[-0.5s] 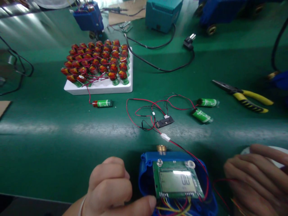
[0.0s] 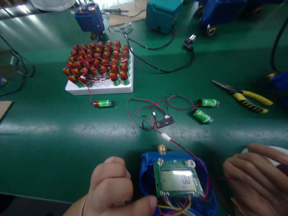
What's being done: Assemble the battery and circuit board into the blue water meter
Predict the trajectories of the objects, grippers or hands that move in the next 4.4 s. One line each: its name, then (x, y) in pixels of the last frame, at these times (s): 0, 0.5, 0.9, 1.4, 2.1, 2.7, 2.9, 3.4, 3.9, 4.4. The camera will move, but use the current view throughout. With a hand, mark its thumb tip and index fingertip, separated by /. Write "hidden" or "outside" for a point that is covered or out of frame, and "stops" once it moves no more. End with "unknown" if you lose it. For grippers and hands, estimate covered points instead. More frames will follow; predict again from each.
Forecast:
blue water meter: (176, 189) (176, 189) (176, 189) (176, 189) (176, 189) (180, 215) outside outside (179, 212) outside
green circuit board with LCD: (178, 179) (178, 179) (178, 179) (178, 179) (178, 179) (177, 182) (176, 188) outside hidden hidden
green battery with red cap and lead: hidden hidden outside outside outside hidden hidden hidden hidden (158, 194)

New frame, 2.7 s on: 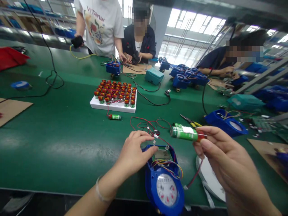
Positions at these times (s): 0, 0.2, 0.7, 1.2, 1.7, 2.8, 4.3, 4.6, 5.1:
blue water meter: (164, 179) (164, 180) (167, 187) (164, 180) (163, 181) (163, 184) (162, 178) stops
green circuit board with LCD: (162, 154) (162, 155) (181, 163) hidden hidden hidden (190, 158) stops
green battery with red cap and lead: (188, 134) (200, 140) (219, 142) (167, 151) (155, 155) (149, 156) stops
red and black test lead with white plug: (141, 124) (141, 124) (141, 124) (141, 124) (141, 124) (141, 124) (150, 122) (152, 119) (153, 120)
left hand: (154, 146)/(154, 141) (159, 146)/(161, 147) (181, 155)/(182, 147) (151, 162)/(139, 142) (159, 176)/(143, 145) (159, 175)/(145, 145) (168, 131)/(165, 138) (177, 122)/(175, 131) (162, 114)/(165, 122)
right hand: (199, 138)/(197, 130) (213, 144)/(210, 137) (234, 150)/(228, 141) (177, 156)/(175, 145) (160, 160)/(154, 150) (152, 159)/(147, 151) (169, 135)/(160, 142) (171, 134)/(165, 143) (179, 135)/(172, 144)

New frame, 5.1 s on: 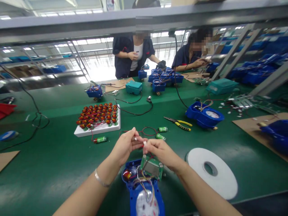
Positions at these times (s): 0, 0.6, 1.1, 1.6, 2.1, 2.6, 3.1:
green circuit board with LCD: (152, 167) (152, 164) (146, 165) (143, 165) (139, 164) (140, 164) (142, 175)
red and black test lead with white plug: (133, 133) (122, 142) stops
left hand: (134, 127)/(138, 134) (124, 164)/(128, 157) (142, 161)/(144, 155) (139, 161)/(135, 160) (140, 168)/(139, 158) (140, 167)/(141, 153) (140, 172)/(143, 148)
right hand: (145, 145)/(146, 155) (160, 173)/(154, 161) (154, 163)/(148, 157) (152, 168)/(154, 148) (147, 167)/(148, 161) (148, 161)/(144, 150) (153, 169)/(157, 173)

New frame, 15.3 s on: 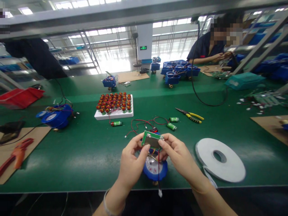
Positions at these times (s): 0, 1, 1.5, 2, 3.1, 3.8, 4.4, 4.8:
green circuit board with LCD: (153, 140) (154, 149) (153, 148) (153, 150) (154, 147) stops
red and black test lead with white plug: (137, 126) (137, 126) (137, 126) (137, 126) (137, 126) (144, 122) (147, 120) (146, 119)
left hand: (148, 145)/(145, 134) (152, 151)/(151, 142) (152, 150)/(149, 138) (152, 150)/(150, 143) (128, 132)/(126, 134) (147, 126)/(144, 126) (154, 125)/(147, 125) (154, 126)/(149, 125)
right hand: (158, 139)/(157, 142) (161, 146)/(161, 135) (188, 194)/(185, 183) (185, 140)/(181, 143) (164, 135)/(161, 133) (159, 129)/(158, 134) (156, 128)/(155, 135) (156, 127)/(154, 134)

